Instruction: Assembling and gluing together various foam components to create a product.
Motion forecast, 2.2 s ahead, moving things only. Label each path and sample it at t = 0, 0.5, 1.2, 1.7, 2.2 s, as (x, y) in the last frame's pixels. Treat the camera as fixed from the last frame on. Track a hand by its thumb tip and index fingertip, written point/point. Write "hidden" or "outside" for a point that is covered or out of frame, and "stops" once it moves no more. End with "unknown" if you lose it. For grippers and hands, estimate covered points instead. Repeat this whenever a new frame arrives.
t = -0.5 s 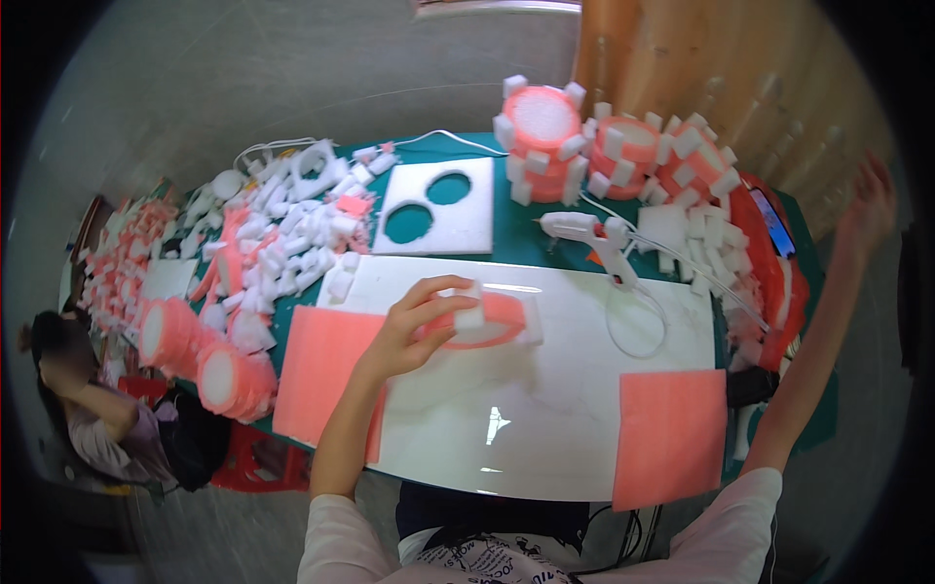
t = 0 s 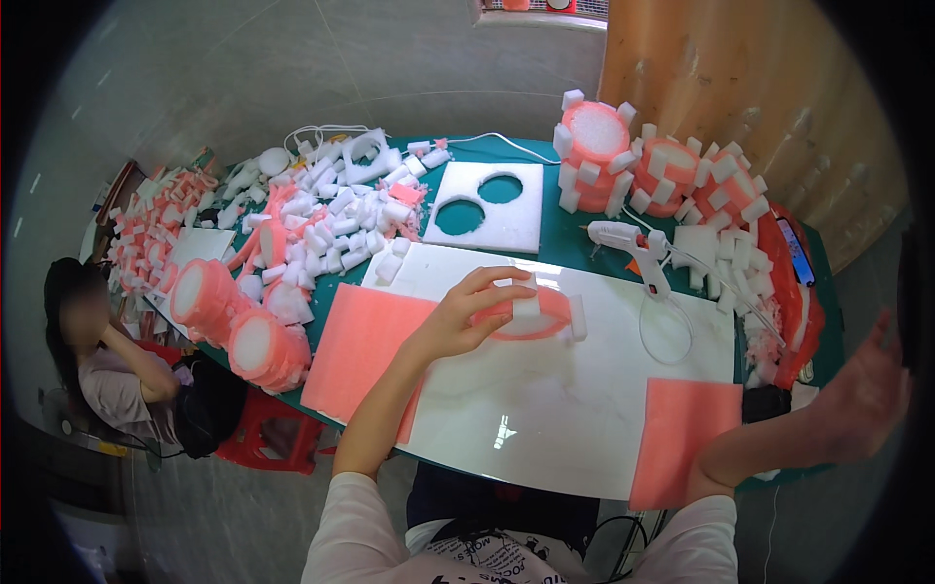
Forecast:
pink-rimmed foam disc with white blocks attached: (524, 312) (522, 315) (516, 314) (514, 314) (462, 272)
left hand: (506, 320)/(530, 297) (506, 319)/(526, 291) (508, 326)/(506, 268) (508, 326)/(509, 271) (438, 261)/(424, 212)

